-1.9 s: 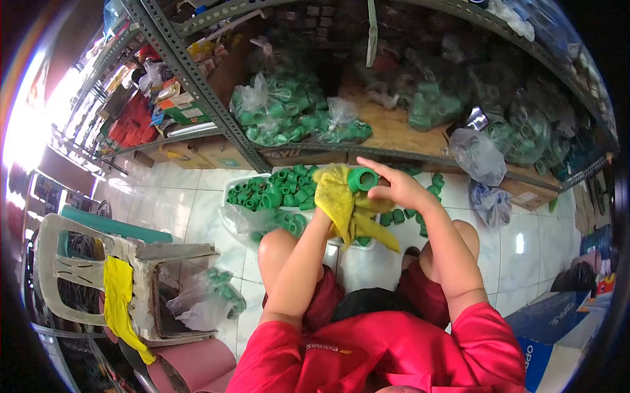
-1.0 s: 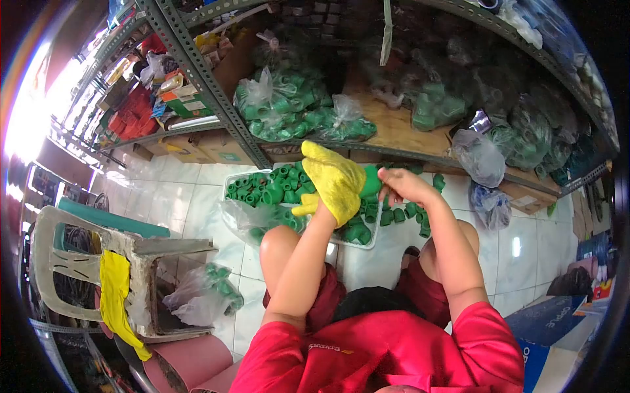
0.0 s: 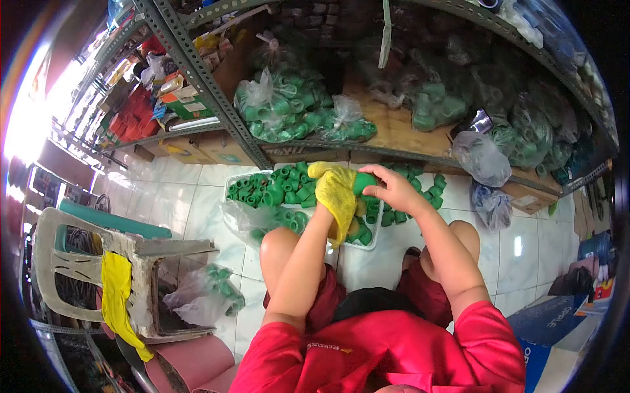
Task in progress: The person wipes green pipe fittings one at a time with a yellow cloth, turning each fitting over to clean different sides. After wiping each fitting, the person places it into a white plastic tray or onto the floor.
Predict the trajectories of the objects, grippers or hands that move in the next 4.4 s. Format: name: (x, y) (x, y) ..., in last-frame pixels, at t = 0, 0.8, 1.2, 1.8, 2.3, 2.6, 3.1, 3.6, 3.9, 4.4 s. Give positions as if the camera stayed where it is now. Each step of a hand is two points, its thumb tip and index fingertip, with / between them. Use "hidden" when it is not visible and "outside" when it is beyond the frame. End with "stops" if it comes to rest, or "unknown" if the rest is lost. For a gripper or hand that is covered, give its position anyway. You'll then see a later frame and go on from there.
yellow cloth: (337, 196) (342, 191) (336, 192) (331, 187) (351, 220) (340, 198) (340, 208) (328, 185) (335, 189) (349, 213)
green pipe elbow fitting: (364, 183) (381, 161) (366, 174) (374, 181) (364, 190) (369, 180) (361, 187) (361, 177) (369, 183) (364, 187)
left hand: (359, 188)/(359, 176) (353, 184)/(350, 170) (364, 182)/(365, 167) (355, 183)/(354, 174) (366, 191)/(371, 187) (366, 188)/(363, 181) (354, 194)/(351, 180) (345, 183)/(342, 175) (356, 185)/(351, 178) (364, 194)/(360, 182)
right hand: (366, 191)/(363, 176) (391, 155)/(381, 150) (377, 167)/(363, 164) (382, 168)/(384, 188) (375, 195)/(360, 174) (383, 179)/(378, 173) (371, 195)/(359, 173) (370, 183)/(371, 198) (373, 171)/(372, 191) (374, 200)/(360, 170)

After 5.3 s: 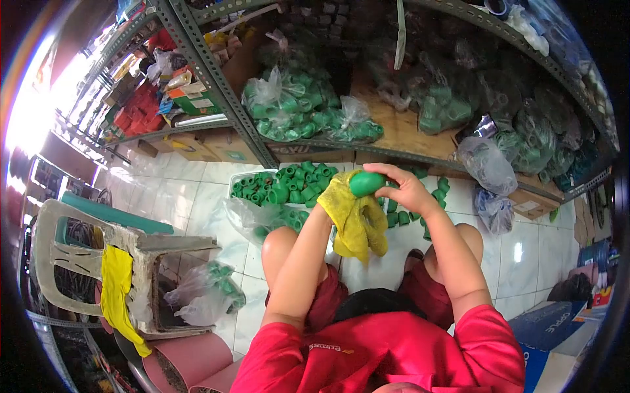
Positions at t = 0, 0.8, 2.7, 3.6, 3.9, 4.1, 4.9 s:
yellow cloth: (354, 214) (355, 200) (344, 189) (340, 187) (334, 178) (318, 184) (303, 182)
green pipe elbow fitting: (366, 183) (368, 169) (359, 169) (374, 168) (375, 168) (376, 168) hidden
left hand: (361, 181)/(369, 175) (356, 174)/(368, 169) (354, 173)/(350, 169) (368, 175)/(362, 157) (334, 156)/(332, 143) (343, 169)/(335, 162) (288, 164)/(298, 155)
right hand: (378, 193)/(368, 168) (371, 177)/(374, 157) (370, 180)/(368, 173) (382, 168)/(369, 173) (377, 180)/(372, 158) (378, 183)/(374, 156) (383, 225)/(387, 226)

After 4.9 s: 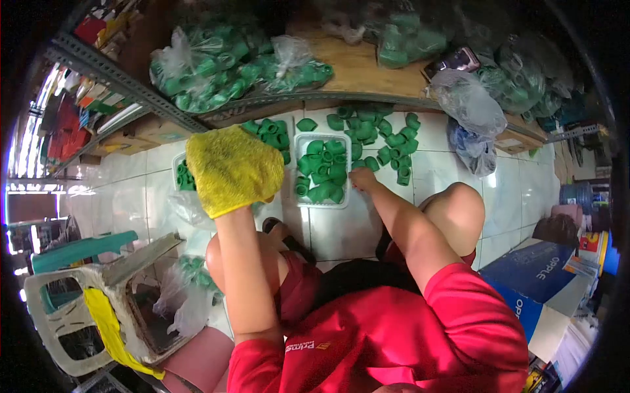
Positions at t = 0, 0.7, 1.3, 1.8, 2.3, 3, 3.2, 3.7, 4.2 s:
yellow cloth: (234, 169) (259, 154) (252, 163) (246, 162) (310, 177) (314, 171) (306, 171) (293, 154) (314, 150)
green pipe elbow fitting: (371, 164) (371, 164) (371, 164) (364, 140) (340, 163) (322, 146) (326, 127) (302, 111) (321, 124)
left hand: (208, 153)/(219, 135) (227, 145)/(239, 130) (249, 143)/(252, 133) (256, 140)/(248, 133) (304, 155)/(318, 141) (287, 137)/(300, 125) (282, 125)/(297, 120) (264, 139)/(274, 126) (326, 159)/(317, 135)
right hand: (350, 178)/(354, 178) (375, 140)/(379, 133) (379, 166)/(381, 170) (361, 132)/(367, 126) (339, 175)/(328, 148) (339, 171)/(329, 140) (356, 131)/(357, 102) (313, 186)/(305, 181) (357, 139)/(344, 110)

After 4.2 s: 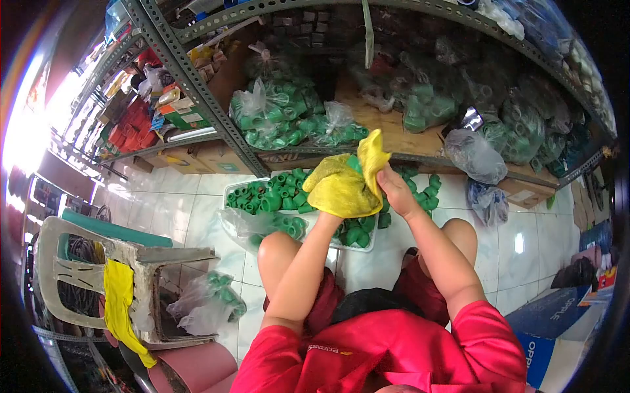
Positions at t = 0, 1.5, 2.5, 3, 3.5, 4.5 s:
green pipe elbow fitting: (354, 163) (365, 178) hidden hidden (375, 170) hidden
left hand: (356, 193)/(352, 174) (353, 184)/(355, 174) (364, 185)/(357, 164) (363, 191)/(358, 172) (368, 192)/(365, 174) (351, 183)/(353, 173)
right hand: (377, 171)/(370, 155) (375, 168)/(373, 157) (370, 171)/(367, 158) (371, 177)/(371, 162) (389, 156)/(376, 152) (371, 166)/(368, 163)

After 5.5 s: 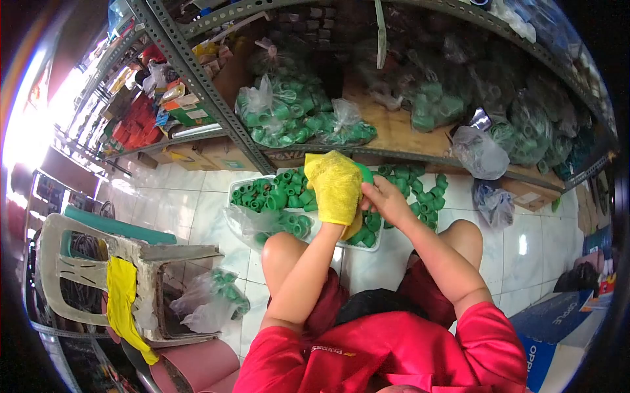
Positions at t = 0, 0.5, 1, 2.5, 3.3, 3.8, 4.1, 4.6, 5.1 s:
yellow cloth: (336, 187) (338, 186) (352, 203) (341, 193) (357, 187) (391, 211) (363, 243) (362, 228) (380, 226)
green pipe elbow fitting: (364, 175) (374, 169) (370, 177) (363, 174) (378, 160) (373, 171) (357, 192) (356, 186) (360, 195)
left hand: (357, 184)/(355, 172) (352, 172)/(351, 162) (366, 189)/(364, 180) (358, 194)/(353, 178) (366, 197)/(363, 183) (367, 191)/(356, 152) (362, 182)/(350, 184) (347, 166)/(350, 166) (357, 175)/(360, 177)
right hand: (363, 185)/(363, 195) (391, 159)/(370, 182) (377, 173)/(378, 194) (368, 211)/(362, 199) (388, 171)/(377, 168) (389, 192)/(379, 190) (368, 226)/(366, 218) (368, 197)/(357, 197) (367, 212)/(362, 211)

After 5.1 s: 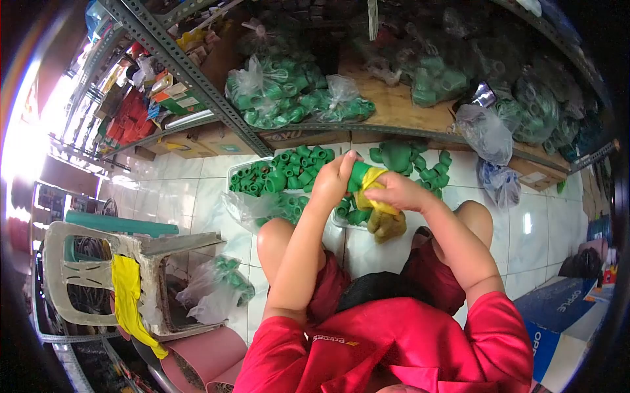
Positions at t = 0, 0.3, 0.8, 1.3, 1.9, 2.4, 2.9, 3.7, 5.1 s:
yellow cloth: (381, 208) (376, 201) (365, 216) (375, 204) (382, 183) (361, 198) (354, 222) (365, 222) (373, 189)
green pipe elbow fitting: (358, 176) (357, 175) (353, 171) (364, 156) (347, 164) (349, 163) (346, 173) (355, 180) (356, 149)
left hand: (354, 155)/(358, 156) (351, 158)/(347, 147) (348, 153)/(350, 174) (355, 160)/(355, 139) (336, 148)/(345, 148) (327, 142)/(346, 145) (328, 152)/(343, 160) (346, 155)/(344, 177) (359, 157)/(355, 145)
right hand: (366, 194)/(361, 192) (368, 184)/(369, 184) (363, 193)/(365, 192) (380, 173)/(368, 172) (384, 166)/(378, 152) (356, 195)/(358, 176) (358, 206)/(360, 200) (372, 203)/(366, 191) (375, 172)/(370, 157)

